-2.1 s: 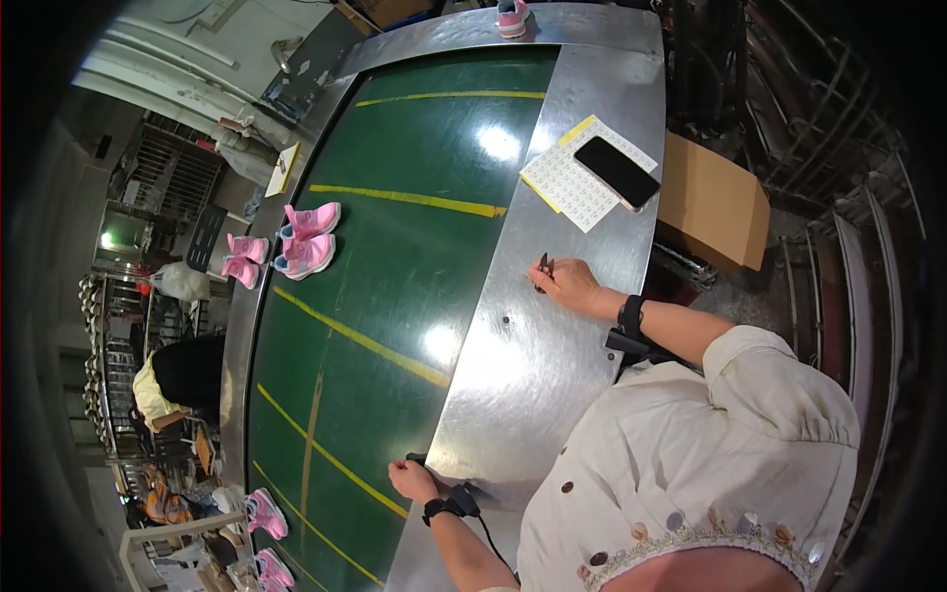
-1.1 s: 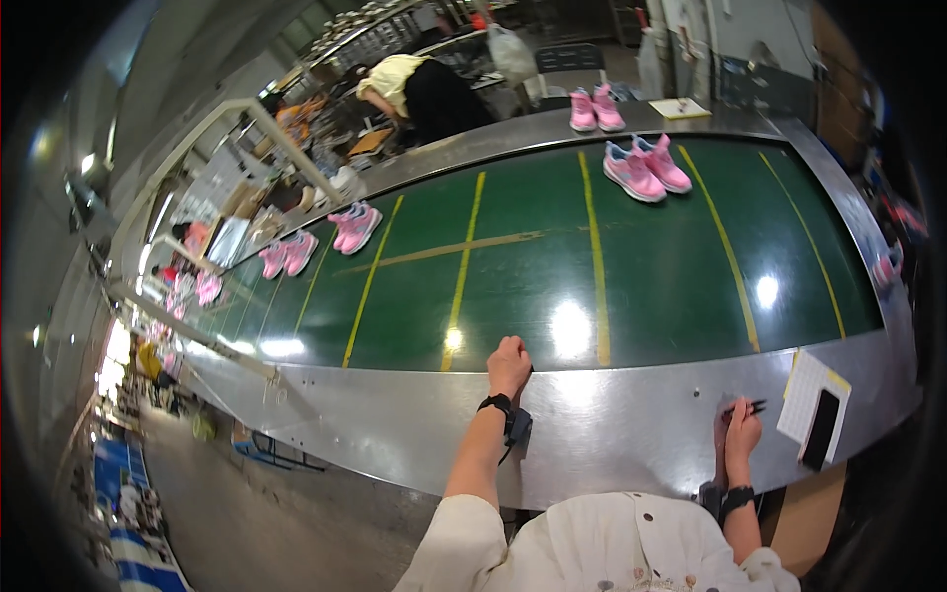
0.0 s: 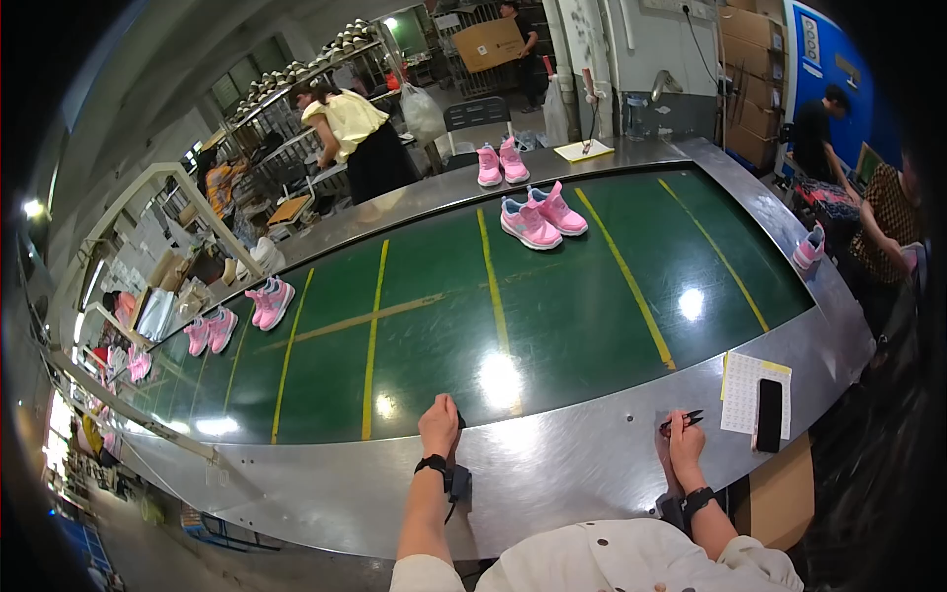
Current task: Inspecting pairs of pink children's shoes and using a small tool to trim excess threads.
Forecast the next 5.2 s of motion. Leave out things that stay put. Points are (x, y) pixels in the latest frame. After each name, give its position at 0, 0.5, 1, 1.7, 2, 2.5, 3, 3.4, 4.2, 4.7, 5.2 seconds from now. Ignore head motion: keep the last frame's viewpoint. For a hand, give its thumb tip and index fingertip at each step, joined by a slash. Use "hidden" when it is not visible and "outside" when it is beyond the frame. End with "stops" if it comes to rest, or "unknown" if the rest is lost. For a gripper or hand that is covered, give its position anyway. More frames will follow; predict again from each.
black thread snips: (682, 420) (684, 419) (685, 419) (671, 422) (711, 381) hidden hidden hidden (623, 466) (655, 456) (660, 456)
pink children's sneaker: (808, 253) (808, 253) (808, 253) (808, 253) (808, 253) (753, 284) (746, 286) (730, 284) (594, 445) (533, 412) (490, 412)
pink children's sneaker: hidden (835, 275) (835, 275) (835, 275) (835, 275) (779, 255) (780, 257) (785, 281) (650, 439) (639, 425) (632, 423)
left hand: (449, 398)/(448, 401) (451, 398)/(447, 403) (454, 396)/(450, 406) (437, 395)/(433, 409) (435, 396)/(429, 412) (432, 408)/(427, 425) (449, 402)/(437, 413) (453, 406)/(445, 413) (602, 435)/(598, 419) (504, 406)/(520, 386) (470, 407)/(484, 377)
right hand: (676, 413)/(669, 422) (679, 411)/(671, 421) (680, 411)/(672, 421) (667, 415)/(660, 430) (717, 377)/(707, 377) (773, 312)/(774, 291) (756, 318)/(764, 304) (730, 307)/(740, 303) (613, 480)/(620, 465) (637, 469)/(654, 449) (642, 466)/(659, 452)

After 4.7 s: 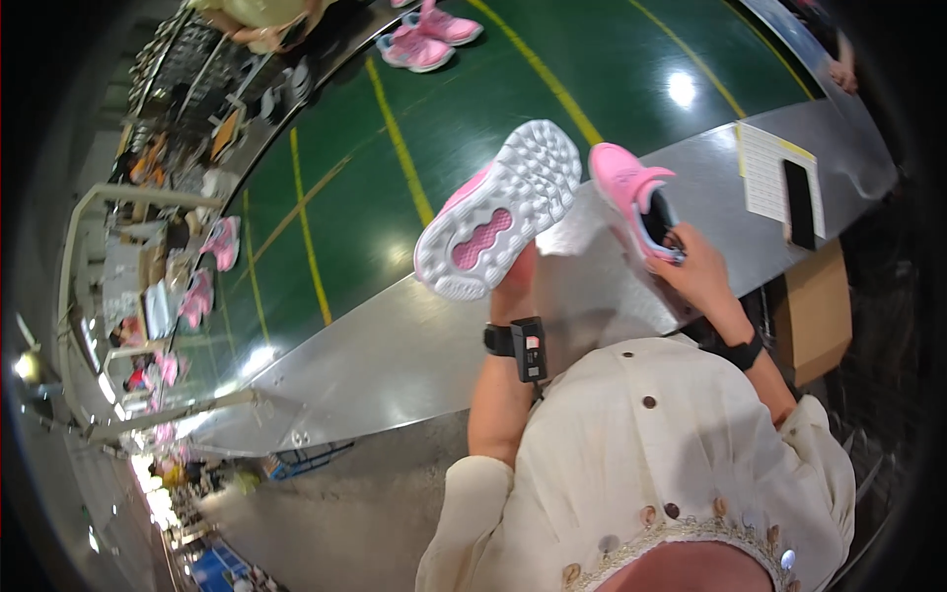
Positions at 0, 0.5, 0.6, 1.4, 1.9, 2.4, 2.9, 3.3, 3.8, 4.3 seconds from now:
black thread snips: (673, 244) (679, 243) (680, 242) (730, 218) hidden hidden hidden hidden (662, 241) (591, 281)
pink children's sneaker: (496, 210) (440, 226) (440, 226) (421, 223) (447, 208) (421, 221) (433, 224) (447, 226) (554, 223) (549, 225)
pink children's sneaker: (638, 204) (634, 204) (634, 203) (653, 187) (674, 126) (687, 103) (693, 96) (697, 87) (621, 198) (599, 193)
left hand: (476, 214)/(488, 186) (442, 227)/(445, 189) (441, 228)/(444, 191) (437, 219)/(437, 188) (426, 223)/(424, 200) (403, 234)/(407, 208) (407, 229)/(412, 204) (422, 233)/(429, 210) (547, 208)/(540, 195) (549, 189)/(541, 190)
right hand: (655, 260)/(671, 236) (661, 256)/(677, 239) (661, 256)/(678, 240) (702, 224)/(703, 223) (729, 191)/(702, 183) (742, 180)/(704, 155) (742, 178)/(702, 146) (747, 173)/(724, 152) (646, 248)/(660, 231) (603, 282)/(589, 264)

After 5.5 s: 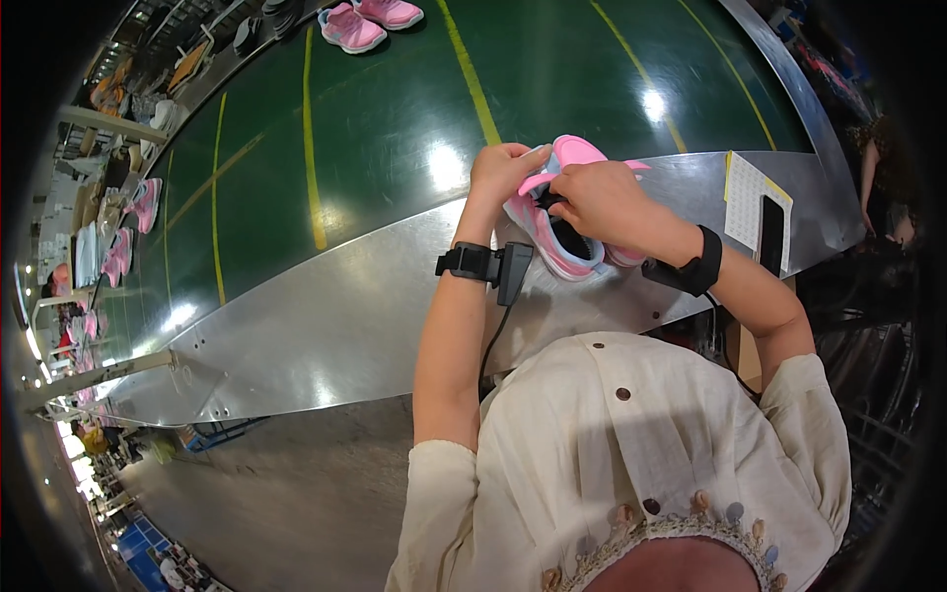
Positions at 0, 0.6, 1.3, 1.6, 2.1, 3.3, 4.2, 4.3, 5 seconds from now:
black thread snips: (549, 198) (549, 197) (660, 214) (641, 200) (625, 212) (629, 92) (547, 57) (583, 108) (704, 174)
pink children's sneaker: (555, 229) (559, 230) (556, 222) (556, 222) (556, 222) (584, 106) outside stops
pink children's sneaker: (599, 181) (599, 181) (611, 202) (613, 202) (595, 198) (585, 50) outside stops
left hand: (548, 150)/(536, 164) (552, 151)/(541, 164) (597, 150)/(571, 130) (606, 197)/(596, 136) (573, 171)/(570, 132) (388, 215)/(372, 209) (383, 229)/(364, 218) (382, 225)/(364, 215) (382, 216)/(364, 208)
right hand: (560, 211)/(565, 196) (564, 209)/(567, 200) (652, 217)/(654, 204) (632, 215)/(637, 196) (615, 220)/(616, 204) (611, 62)/(617, 77) (533, 25)/(526, 34) (560, 97)/(560, 106) (708, 159)/(697, 160)

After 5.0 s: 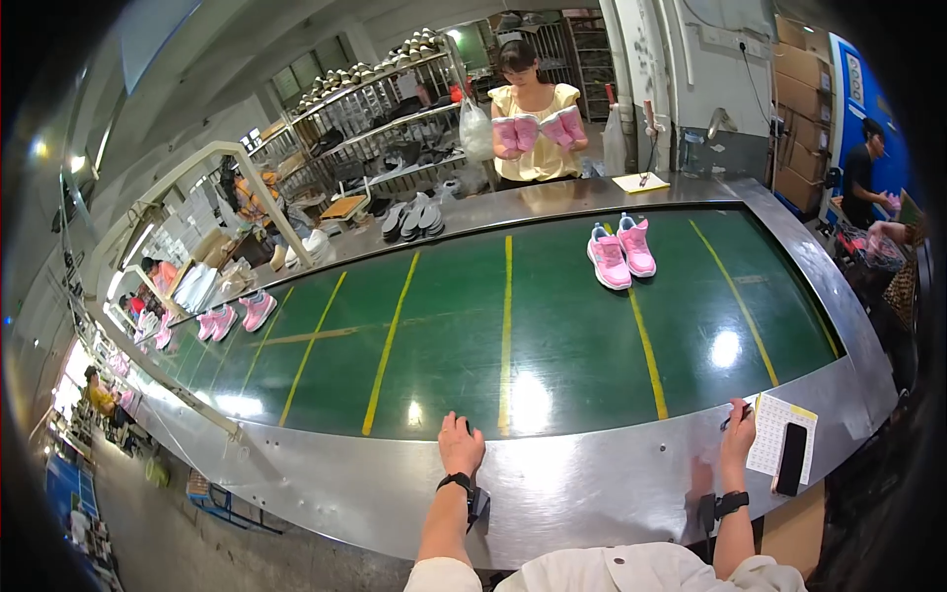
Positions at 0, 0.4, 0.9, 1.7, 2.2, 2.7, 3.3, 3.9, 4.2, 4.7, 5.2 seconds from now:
black thread snips: (735, 417) (728, 417) (738, 410) hidden hidden hidden (711, 421) stops
left hand: (474, 430)/(461, 419) (479, 428)/(466, 418) (482, 427)/(468, 416) (491, 425)/(483, 423) (491, 422)/(485, 421) (491, 425)/(482, 420) (458, 431)/(453, 429) stops
right hand: (739, 403)/(732, 406) (724, 413)/(720, 418) (729, 406)/(725, 411) (718, 417)/(725, 406) (697, 408)/(697, 397) (710, 401)/(707, 392) (708, 416)/(707, 422) stops

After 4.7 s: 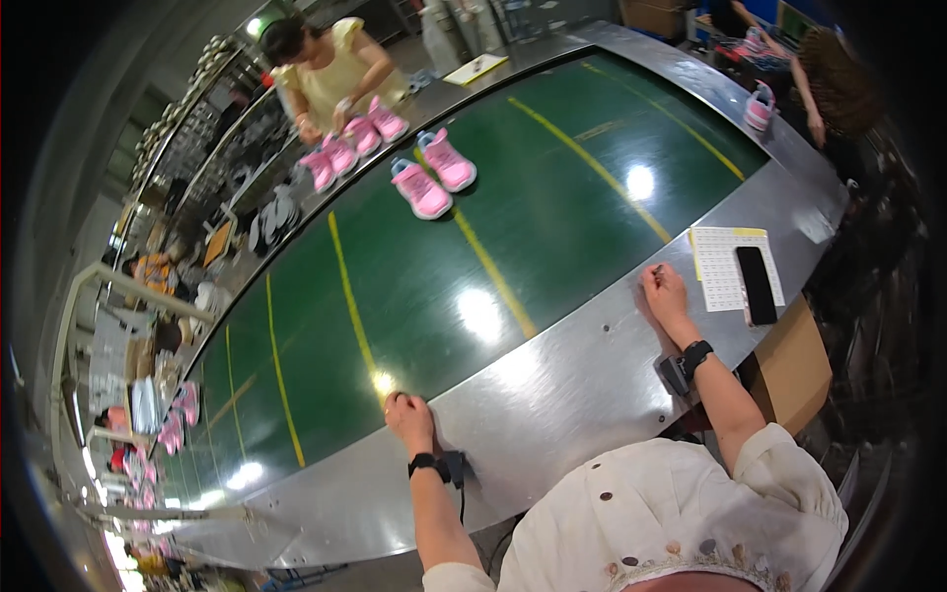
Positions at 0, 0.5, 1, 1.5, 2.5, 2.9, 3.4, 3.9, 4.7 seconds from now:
black thread snips: (657, 275) (655, 277) (654, 276) (639, 275) (651, 277) (652, 276) (659, 272) (663, 282) (693, 340)
left hand: (412, 397)/(410, 401) (411, 397)/(410, 399) (411, 398)/(408, 398) (404, 399)/(402, 404) (409, 397)/(406, 400) (411, 397)/(409, 399) (410, 396)/(408, 399) (399, 391)/(394, 393) (549, 353)/(539, 354)
right hand: (647, 270)/(650, 275) (645, 271)/(649, 277) (645, 273)/(646, 279) (637, 274)/(640, 282) (642, 273)/(645, 278) (643, 273)/(646, 278) (646, 268)/(646, 271) (654, 279)/(649, 279) (686, 336)/(682, 344)

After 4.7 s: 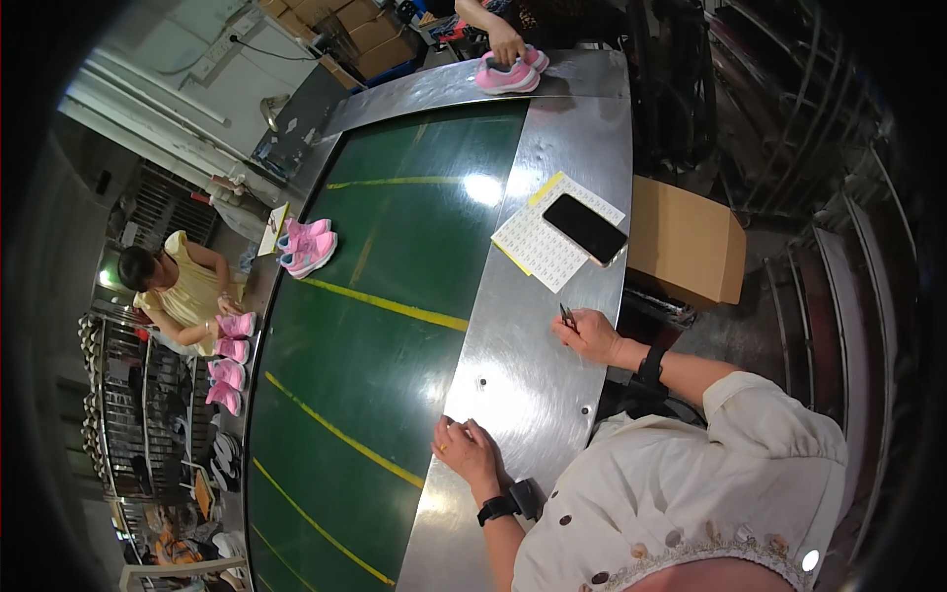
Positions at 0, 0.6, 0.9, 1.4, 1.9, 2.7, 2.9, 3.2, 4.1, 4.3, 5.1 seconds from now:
black thread snips: (568, 320) (520, 179) (498, 145) (506, 212) (516, 324) (471, 392) (471, 389) (473, 383) (478, 384) (474, 376) (468, 383)
pink children's sneaker: (505, 77) (505, 77) (467, 170) (463, 172) (468, 363) (421, 449) (421, 443) (424, 441) (433, 432) (433, 432) (414, 443)
pink children's sneaker: (525, 61) (525, 61) (452, 129) (447, 140) (453, 314) (461, 341) stops
left hand: (468, 424)/(463, 430) (468, 432)/(463, 434) (472, 434)/(467, 437) (477, 427)/(473, 429) (466, 369)/(468, 355) (417, 449)/(390, 439) (419, 442)/(391, 433) (421, 436)/(394, 430) (418, 431)/(410, 412) (422, 436)/(410, 417) (442, 440)/(394, 452)
right hand: (557, 325)/(563, 330) (520, 192)/(512, 176) (512, 160)/(490, 141) (483, 169)/(479, 151) (517, 345)/(503, 320) (484, 405)/(464, 379) (487, 397)/(463, 375) (485, 389)/(469, 371) (489, 386)/(472, 370) (484, 383)/(469, 366) (470, 396)/(473, 378)

